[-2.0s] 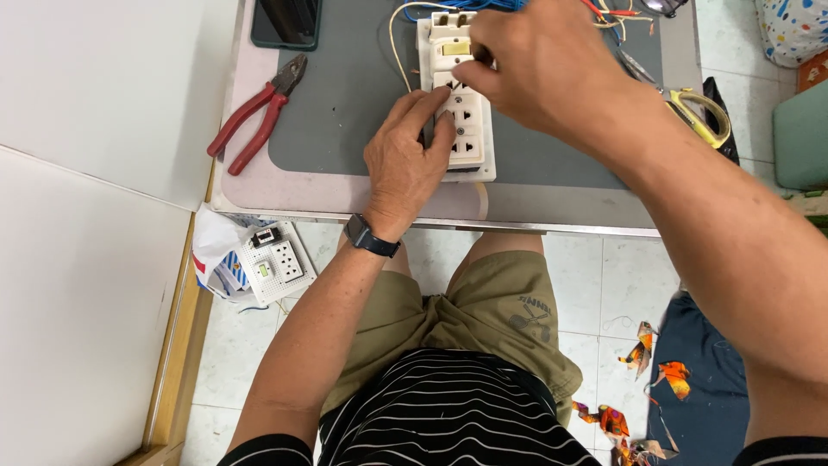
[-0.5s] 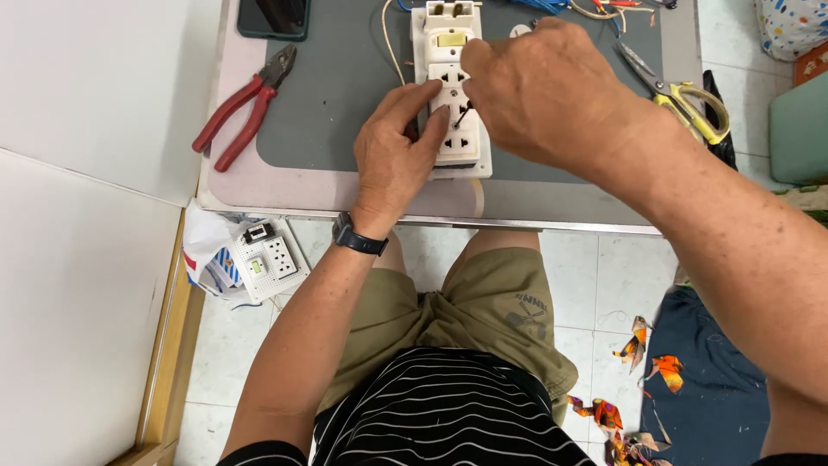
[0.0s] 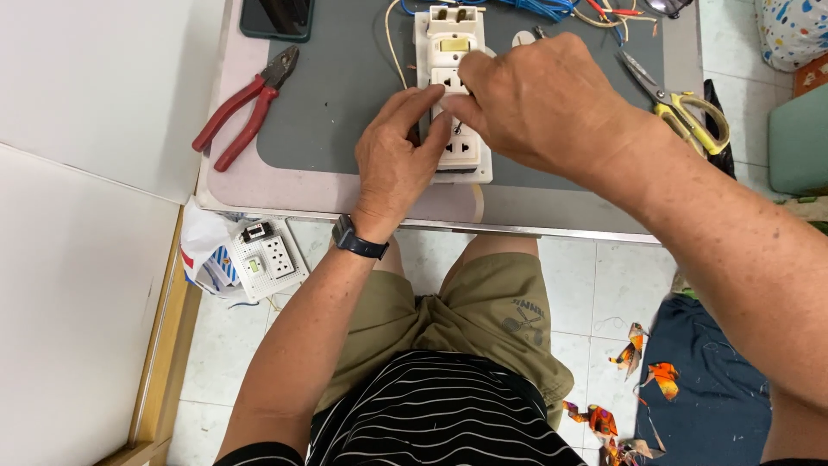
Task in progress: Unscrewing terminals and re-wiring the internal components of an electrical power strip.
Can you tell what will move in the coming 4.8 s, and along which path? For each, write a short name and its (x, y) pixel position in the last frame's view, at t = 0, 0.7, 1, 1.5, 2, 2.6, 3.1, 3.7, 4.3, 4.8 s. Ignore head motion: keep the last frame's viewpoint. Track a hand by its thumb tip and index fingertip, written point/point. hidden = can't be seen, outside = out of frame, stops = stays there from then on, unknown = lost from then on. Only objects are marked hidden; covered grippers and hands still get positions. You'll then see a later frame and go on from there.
small black screwdriver: (462, 122) (462, 103) (462, 107) (462, 115) (462, 122) (559, 125) (543, 147) (553, 150) (547, 140) (547, 140)
small cream fuse cover: hidden hidden hidden hidden hidden hidden (465, 12) (465, 12) (473, 5) outside
left hand: (443, 120)/(438, 92) (443, 117)/(438, 88) (448, 121)/(440, 95) (477, 157)/(436, 94) (474, 159)/(437, 98) (471, 150)/(436, 105) (482, 170)/(450, 121) outside (459, 18)/(427, 39) outside
right hand: (453, 93)/(498, 83) (457, 90)/(489, 96) (448, 87)/(490, 81) (474, 101)/(493, 96) (462, 103)/(506, 93) (556, 120)/(564, 125) (539, 150)/(549, 142) (559, 151)/(564, 145) (515, 180)/(535, 155) (563, 91)/(562, 79)

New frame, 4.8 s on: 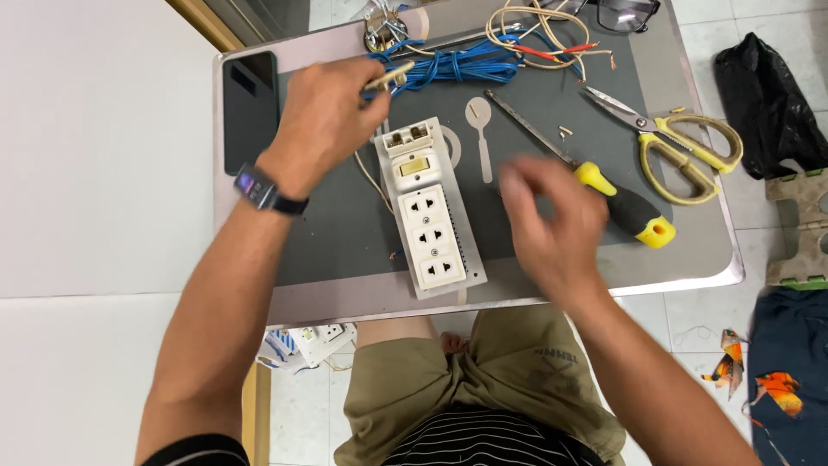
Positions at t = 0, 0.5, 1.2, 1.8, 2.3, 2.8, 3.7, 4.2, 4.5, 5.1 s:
white power strip: (428, 208) (428, 208) (428, 208) (428, 208) (412, 190) (409, 167) (408, 219) (410, 229) (403, 232) (409, 251)
small cream fuse cover: (389, 76) (409, 125) (407, 130) (409, 131) (400, 120) hidden hidden hidden hidden hidden
left hand: (380, 95)/(385, 86) (395, 139)/(403, 125) (393, 145)/(400, 127) (382, 152)/(397, 128) (420, 215)/(384, 150) (348, 201)/(376, 174) (379, 201)/(364, 160) (380, 202)/(386, 192) (340, 209)/(366, 201) (372, 173)/(381, 170)
right hand: (506, 179)/(503, 166) (424, 114)/(418, 105) (424, 122)/(420, 117) (424, 122)/(421, 123) (528, 197)/(518, 176) (462, 188)/(441, 151) (432, 185)/(438, 169) (503, 216)/(492, 197) (503, 225)/(488, 209) (521, 225)/(507, 206)

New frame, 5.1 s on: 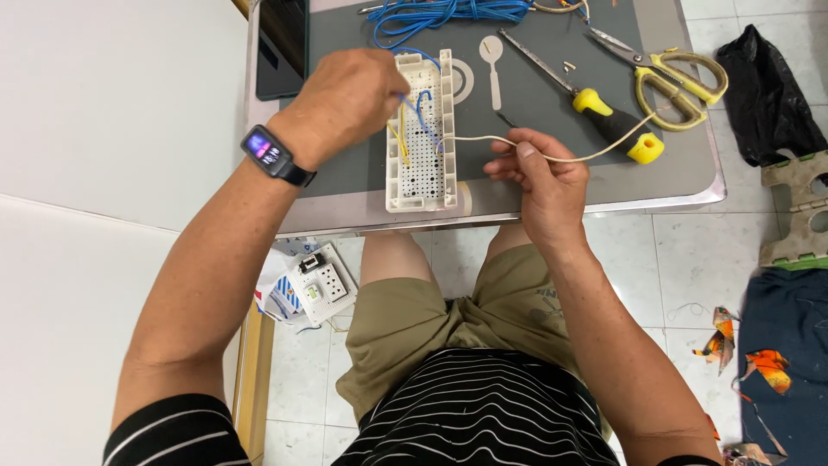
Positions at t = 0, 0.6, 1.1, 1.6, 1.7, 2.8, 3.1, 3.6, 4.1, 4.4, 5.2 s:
white power strip: (422, 132) (422, 132) (422, 132) (422, 132) (422, 132) (422, 132) (422, 132) (422, 132) (416, 127) (376, 136) (373, 143)
beige cord with red ends: (559, 6) (559, 6) (559, 6) (559, 6) (559, 6) (559, 6) (559, 6) (559, 6) (559, 6) (559, 6) outside
left hand: (389, 93)/(397, 93) (371, 28)/(396, 15) (435, 3)/outside (425, 53)/(433, 25) (426, 82)/(430, 49) (530, 110)/(547, 83) (503, 144)/(523, 129) (484, 200)/(497, 185) (409, 203)/(385, 146) (407, 209)/(352, 154) (323, 189)/(316, 167)
right hand: (526, 148)/(513, 132) (498, 153)/(482, 131) (445, 61)/(439, 25) (496, 76)/(488, 59) (501, 82)/(493, 71) (474, 154)/(478, 157) (544, 121)/(528, 93) (624, 136)/(597, 144) (527, 181)/(513, 187) (534, 166)/(519, 178) outside

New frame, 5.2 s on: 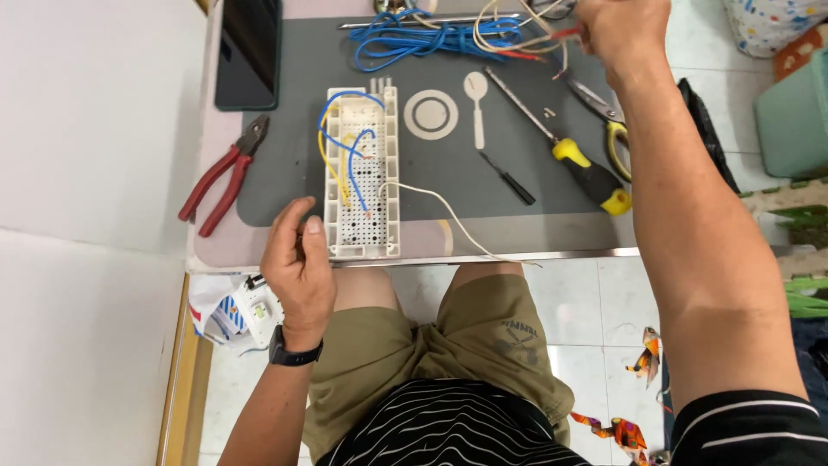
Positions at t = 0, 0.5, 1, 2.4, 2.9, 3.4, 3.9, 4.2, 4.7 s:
beige cord with red ends: (520, 28) (591, 39) (596, 138) (524, 209) (481, 240) (508, 237) (505, 235) (510, 240) (511, 257)
left hand: (316, 227)/(309, 203) (307, 196)/(270, 146) (461, 119)/(472, 96) (514, 238)/(495, 183) (488, 252)/(487, 237) (482, 237)/(479, 219) (446, 263)/(450, 290) (482, 287)/(452, 229) (460, 263)/(437, 293)
right hand: (581, 6)/(590, 12) outside/(683, 25) (655, 99)/(646, 84) (559, 213)/(538, 222) (518, 236)/(508, 234) (512, 238)/(511, 238) (521, 249)/(522, 245) (506, 258)/(504, 257) (497, 289)/(482, 277)

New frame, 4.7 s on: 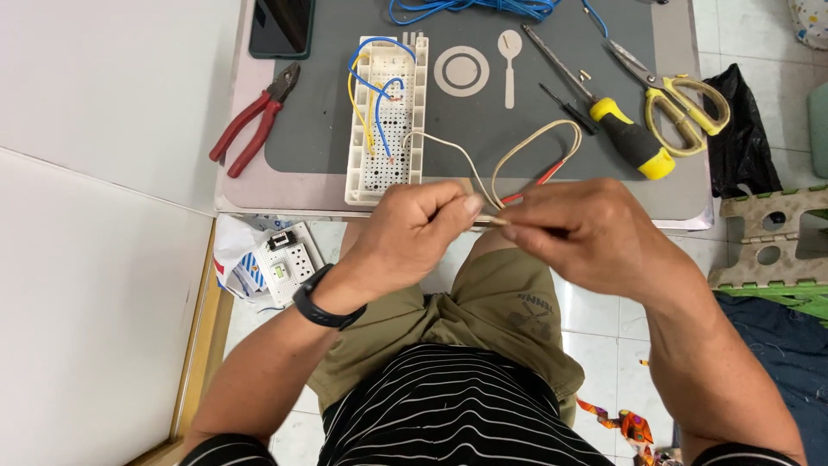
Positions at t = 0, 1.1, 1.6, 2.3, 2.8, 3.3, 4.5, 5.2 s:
beige cord with red ends: (528, 171) (530, 169) (522, 166) (531, 150) (476, 115) (463, 83) (502, 95) (455, 103)
left hand: (475, 208)/(449, 239) (453, 212)/(450, 223) (494, 214)/(483, 201) (332, 140)/(322, 129) (375, 65)/(381, 46) (378, 73)/(386, 74) (393, 45)/(400, 48) (408, 66)/(398, 96)
right hand: (512, 238)/(497, 224) (513, 246)/(506, 244) (528, 201)/(517, 201) (636, 60)/(632, 58) (505, 40)/(496, 41) (442, 52)/(433, 57) (410, 71)/(402, 57) (428, 82)/(428, 83)

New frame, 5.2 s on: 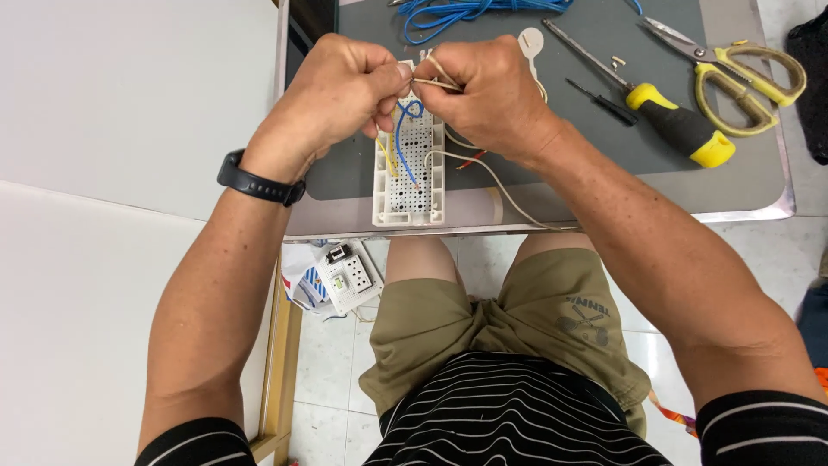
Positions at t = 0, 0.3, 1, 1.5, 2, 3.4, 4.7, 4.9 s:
beige cord with red ends: (455, 104) (462, 112) (455, 106) (454, 107) (464, 101) (482, 132) (487, 156) (486, 159)
left hand: (405, 75)/(398, 106) (408, 65)/(399, 98) (412, 72)/(407, 89) (411, 79)/(419, 60) (422, 63)/(417, 87) (442, 164)/(439, 130) (450, 161)/(446, 140) (448, 110)/(434, 83)
right hand: (427, 87)/(426, 88) (437, 77)/(446, 82) (439, 78)/(449, 82) (442, 75)/(450, 78) (450, 68)/(454, 68) (479, 90)/(458, 74) (451, 114)/(451, 132) (449, 117)/(448, 136)

